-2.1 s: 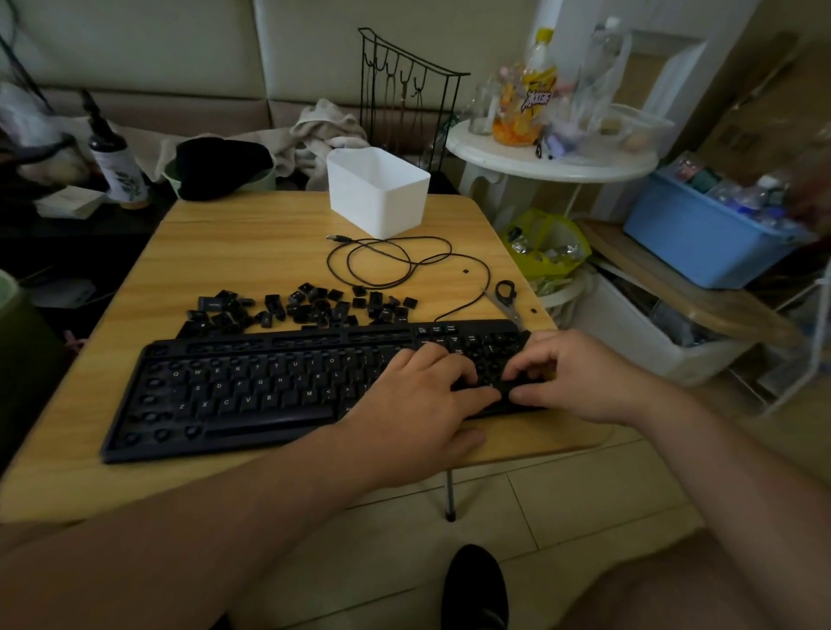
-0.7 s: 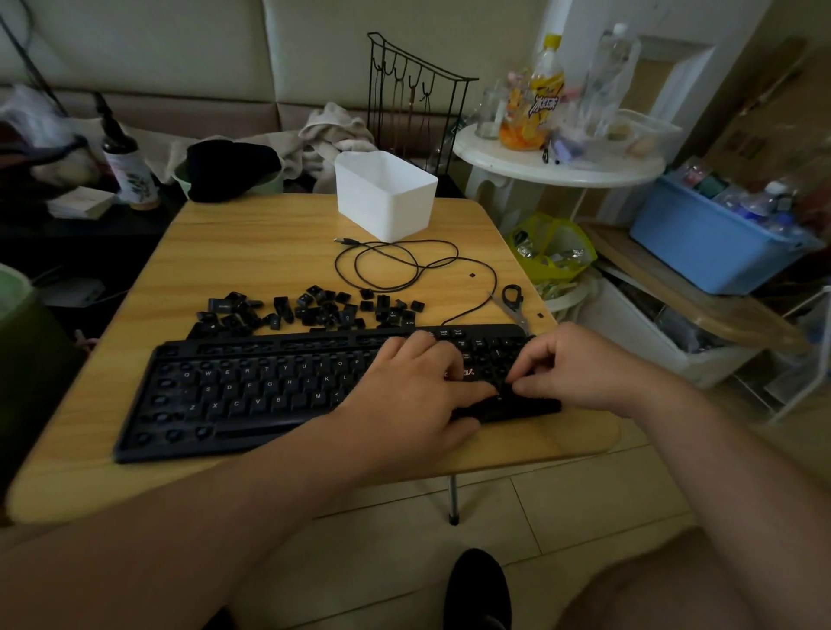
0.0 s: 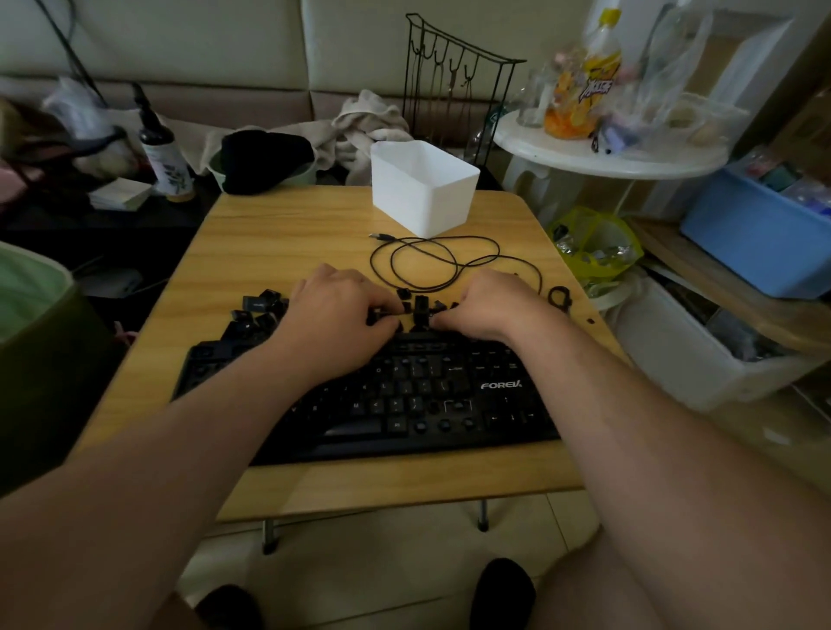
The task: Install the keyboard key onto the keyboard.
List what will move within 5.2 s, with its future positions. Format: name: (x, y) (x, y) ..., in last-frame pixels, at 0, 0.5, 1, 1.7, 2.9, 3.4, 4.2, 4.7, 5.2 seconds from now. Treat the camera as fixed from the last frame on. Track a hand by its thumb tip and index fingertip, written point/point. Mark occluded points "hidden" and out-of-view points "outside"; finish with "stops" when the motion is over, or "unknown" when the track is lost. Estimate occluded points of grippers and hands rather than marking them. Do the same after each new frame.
black keycap: (443, 319) (436, 316) (427, 293) (434, 288) (587, 379) (570, 390) (562, 390) stops
left hand: (398, 314)/(405, 302) (398, 310)/(407, 299) (431, 303)/(427, 294) (426, 284)/(437, 294) (486, 405)/(497, 385) (502, 411)/(513, 389) (502, 413)/(515, 391) (508, 419)/(520, 395) (511, 418)/(525, 395)
right hand: (428, 321)/(466, 322) (432, 316)/(459, 317) (437, 306)/(435, 287) (440, 287)/(437, 276) (585, 389)/(579, 374) (566, 403)/(560, 387) (560, 394)/(553, 387) stops

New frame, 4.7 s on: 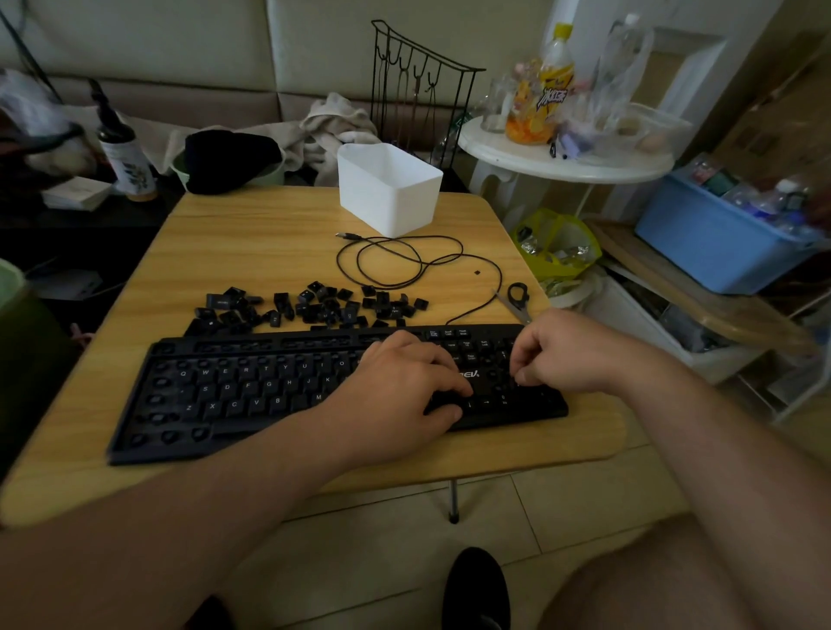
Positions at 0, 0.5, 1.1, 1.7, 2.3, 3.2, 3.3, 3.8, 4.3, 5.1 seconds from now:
black keycap: (421, 304) (421, 304) (421, 304) (420, 303) (411, 294) (419, 304) (423, 307) (456, 320) (549, 387) (539, 393)
left hand: (465, 405)/(477, 383) (467, 403)/(482, 383) (468, 401)/(480, 378) (397, 325)/(405, 317) (399, 305)/(399, 284) (423, 318)/(416, 301) (426, 320)/(419, 305) (445, 332)/(442, 317) (489, 439)/(508, 386) (504, 455)/(508, 398)
right hand: (517, 378)/(511, 379) (511, 379)/(513, 375) (500, 400)/(526, 383) (425, 298)/(416, 288) (416, 292)/(404, 289) (430, 304)/(421, 296) (432, 307)/(419, 295) (456, 330)/(446, 305) (546, 398)/(532, 384) (537, 400)/(528, 392)

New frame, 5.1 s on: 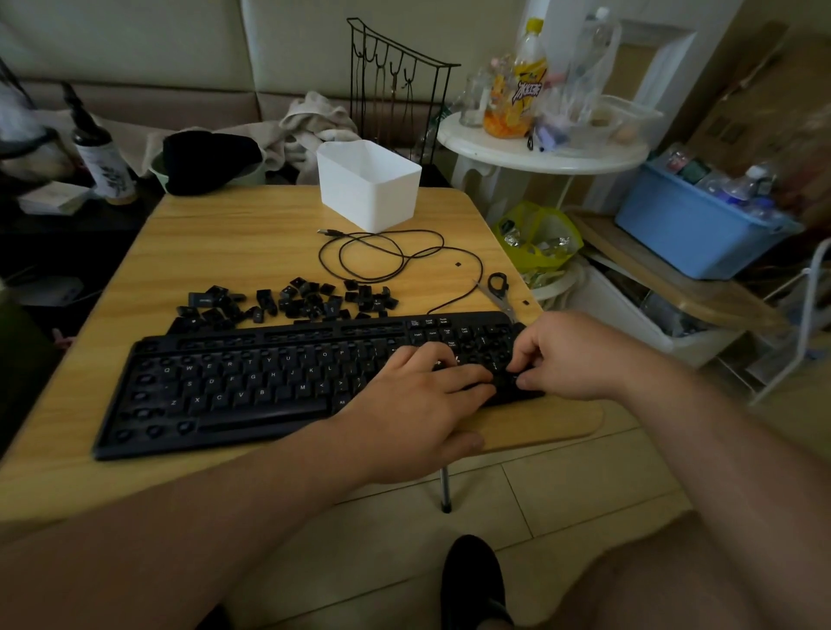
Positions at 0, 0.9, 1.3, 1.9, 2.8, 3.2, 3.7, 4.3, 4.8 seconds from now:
black keycap: (391, 303) (391, 303) (391, 303) (378, 299) (370, 254) (383, 263) (403, 294) (506, 321) (499, 333)
left hand: (483, 435)/(488, 382) (479, 418)/(487, 371) (390, 323)/(395, 305) (338, 299)/(344, 291) (381, 270)/(381, 230) (387, 274)/(389, 261) (400, 297)/(400, 297) (413, 323)/(425, 314) (424, 353)/(437, 345)
right hand: (515, 383)/(507, 376) (513, 373)/(513, 368) (433, 299)/(426, 302) (385, 304)/(383, 302) (384, 257)/(364, 270) (397, 259)/(392, 258) (402, 299)/(393, 291) (505, 335)/(501, 318) (498, 346)/(494, 330)

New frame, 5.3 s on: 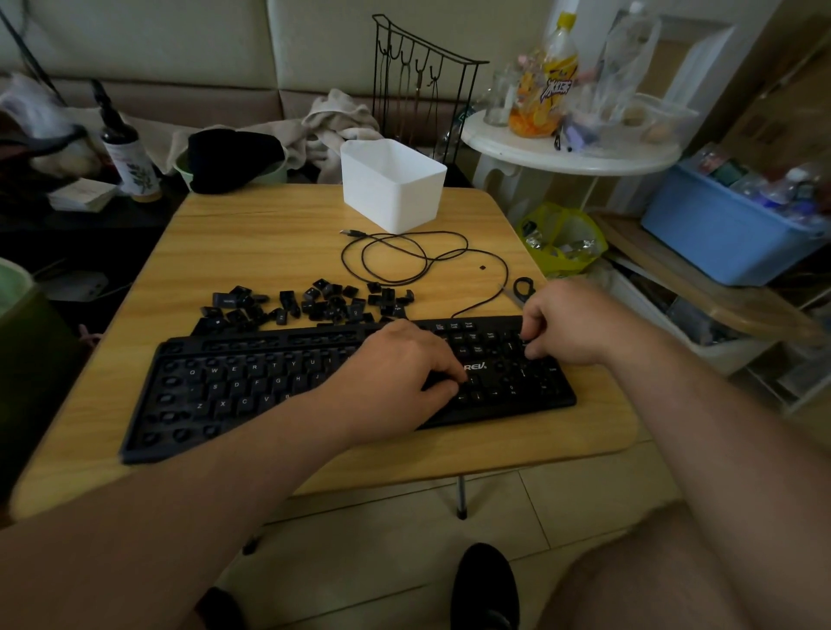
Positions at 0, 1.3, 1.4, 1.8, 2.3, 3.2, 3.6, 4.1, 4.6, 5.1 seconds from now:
black keycap: (408, 296) (408, 296) (408, 296) (408, 296) (408, 296) (409, 279) (409, 271) (407, 277) (402, 301) (387, 326)
left hand: (458, 378)/(470, 372) (455, 378)/(468, 376) (455, 378)/(467, 375) (454, 375)/(466, 370) (358, 293)/(370, 291) (412, 305)/(416, 277) (408, 288)/(411, 267) (401, 287)/(408, 273) (369, 297)/(381, 291) (368, 319)/(386, 316)
right hand: (524, 354)/(520, 340) (520, 340)/(531, 338) (520, 342)/(531, 339) (521, 333)/(530, 330) (417, 291)/(405, 280) (405, 277)/(412, 288) (432, 243)/(418, 254) (412, 280)/(404, 270) (404, 305)/(404, 303) (388, 330)/(387, 326)

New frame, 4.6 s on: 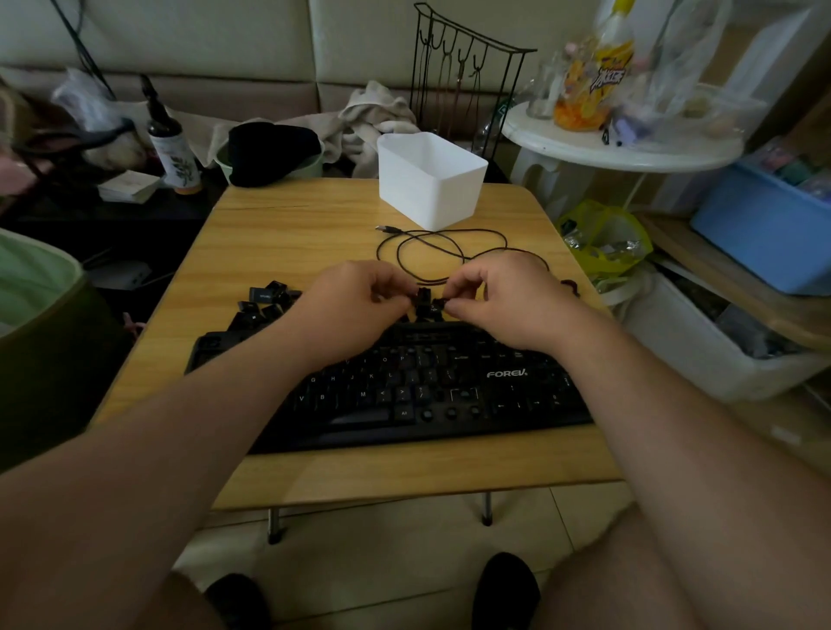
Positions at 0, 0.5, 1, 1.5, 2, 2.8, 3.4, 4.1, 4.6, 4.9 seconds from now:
black keycap: (440, 303) (423, 328) (423, 332) hidden hidden hidden hidden hidden hidden hidden
black keycap: hidden hidden hidden (439, 304) (436, 304) (449, 279) (437, 279) (436, 328) (435, 334) hidden
left hand: (407, 298)/(420, 292) (405, 320)/(423, 318) (411, 326)/(426, 322) (420, 323)/(436, 316) (421, 304)/(429, 310) (442, 295)/(443, 269) (434, 280)/(430, 280) (413, 328)/(437, 326) (422, 334)/(434, 336) (420, 319)/(435, 320)
right hand: (443, 307)/(443, 304) (424, 332)/(424, 328) (427, 339)/(428, 335) (452, 297)/(440, 290) (441, 301)/(433, 288) (459, 281)/(444, 281) (444, 286)/(435, 275) (443, 332)/(440, 329) (455, 324)/(442, 333) (442, 304)/(441, 306)

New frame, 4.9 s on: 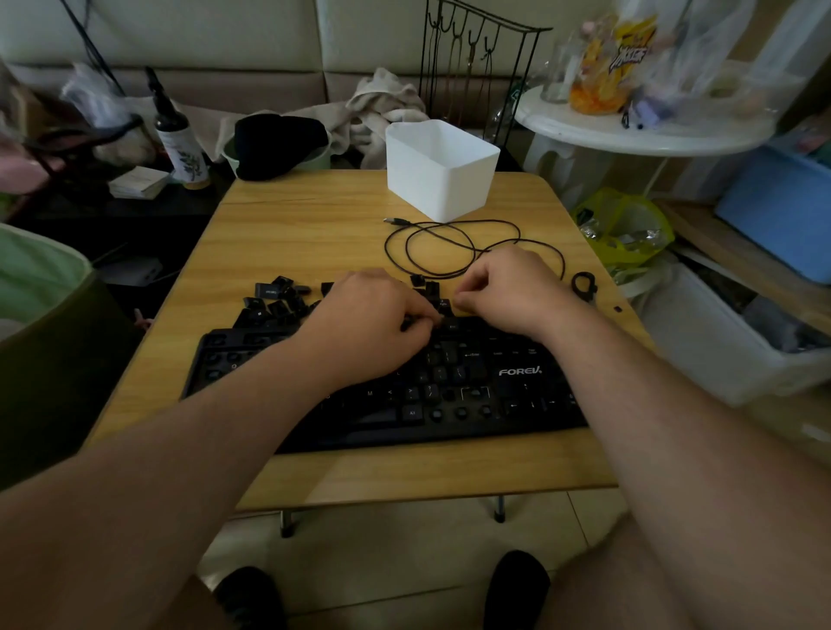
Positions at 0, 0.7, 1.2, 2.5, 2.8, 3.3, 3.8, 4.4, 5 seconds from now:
black keycap: (444, 305) (436, 301) (485, 287) (603, 378) (601, 377) (600, 375) (596, 376) (603, 381) (609, 360)
left hand: (429, 315)/(445, 315) (426, 304)/(441, 302) (475, 282)/(479, 297) (524, 376)/(526, 363) (524, 376)/(525, 364) (527, 381)/(528, 366) stops
right hand: (452, 298)/(451, 301) (430, 296)/(441, 296) (486, 294)/(483, 281) (603, 392)/(596, 373) (603, 385)/(591, 374) (600, 381)/(595, 374) (598, 384)/(596, 376) (599, 398)/(582, 363) (609, 358)/(604, 363)

